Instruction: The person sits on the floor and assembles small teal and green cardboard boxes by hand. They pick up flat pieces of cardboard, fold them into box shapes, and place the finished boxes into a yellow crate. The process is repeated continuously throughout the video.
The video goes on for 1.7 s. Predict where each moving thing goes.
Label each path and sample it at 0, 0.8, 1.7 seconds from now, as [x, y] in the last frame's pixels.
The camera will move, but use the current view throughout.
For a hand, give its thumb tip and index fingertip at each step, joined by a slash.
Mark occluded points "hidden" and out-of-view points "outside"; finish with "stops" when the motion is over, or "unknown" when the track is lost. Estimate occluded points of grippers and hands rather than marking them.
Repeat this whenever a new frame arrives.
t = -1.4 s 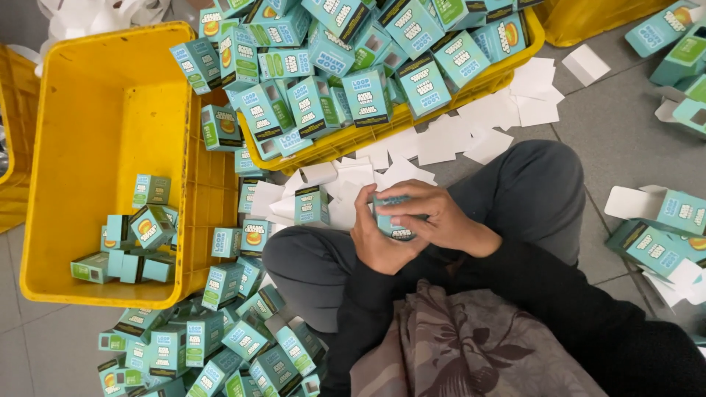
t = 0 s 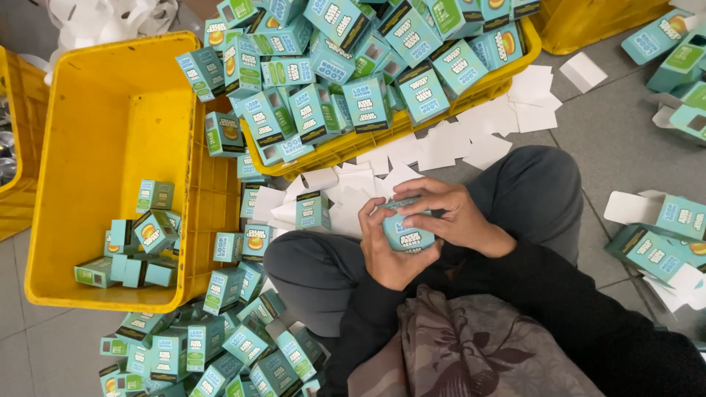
small teal cardboard box: [408, 226] [416, 230] [396, 208]
left hand: [443, 237]/[392, 211] [439, 244]/[395, 214] [421, 215]/[370, 192]
right hand: [404, 224]/[401, 213] [405, 217]/[407, 215] [392, 214]/[387, 202]

